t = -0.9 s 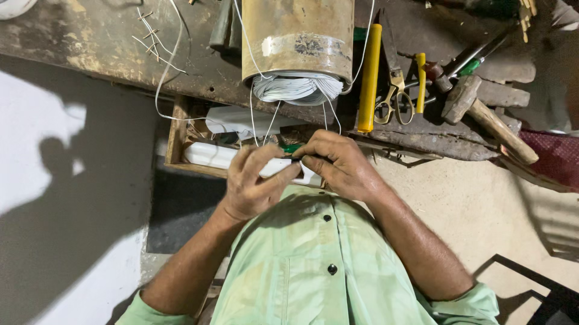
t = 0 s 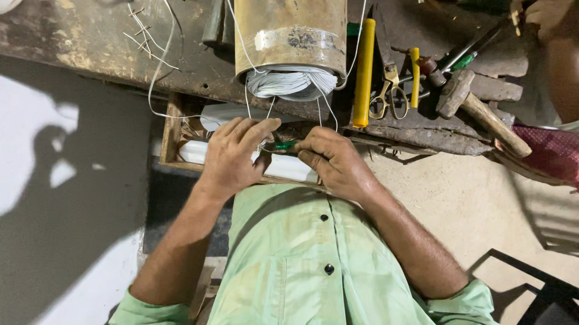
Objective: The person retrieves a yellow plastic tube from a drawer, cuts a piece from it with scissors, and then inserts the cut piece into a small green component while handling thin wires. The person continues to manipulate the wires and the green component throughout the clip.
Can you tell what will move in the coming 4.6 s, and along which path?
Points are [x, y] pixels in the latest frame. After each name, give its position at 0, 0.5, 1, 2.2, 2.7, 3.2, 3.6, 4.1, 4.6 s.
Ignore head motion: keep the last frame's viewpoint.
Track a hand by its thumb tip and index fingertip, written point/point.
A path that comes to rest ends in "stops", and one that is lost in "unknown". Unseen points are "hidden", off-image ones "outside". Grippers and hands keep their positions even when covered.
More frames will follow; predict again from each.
joined pair of thin white wires: [261, 146] [256, 136] [262, 115] [255, 133] [258, 113] [253, 133] [255, 140] [258, 113] [252, 131]
black tape strip: [264, 160] [281, 156] [279, 147] [278, 156] [275, 144] [284, 154] [278, 157] [275, 145] [280, 152]
left hand: [264, 152]/[273, 122] [276, 163]/[275, 160] [281, 134]/[276, 132] [274, 161]/[270, 157] [272, 151]/[268, 137] [280, 158]/[278, 154] [276, 168]/[270, 162] [276, 135]/[281, 128] [262, 158]/[270, 154]

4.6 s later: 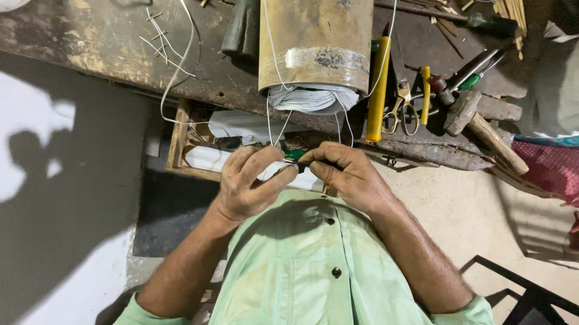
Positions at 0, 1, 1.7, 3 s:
joined pair of thin white wires: [273, 144] [280, 120] [275, 144] [274, 143]
left hand: [283, 172]/[293, 170] [295, 156]/[298, 146] [288, 175]/[295, 172] [289, 168]/[297, 168]
right hand: [310, 168]/[304, 166] [313, 166]/[311, 155] [310, 163]/[306, 160] [310, 167]/[303, 163]

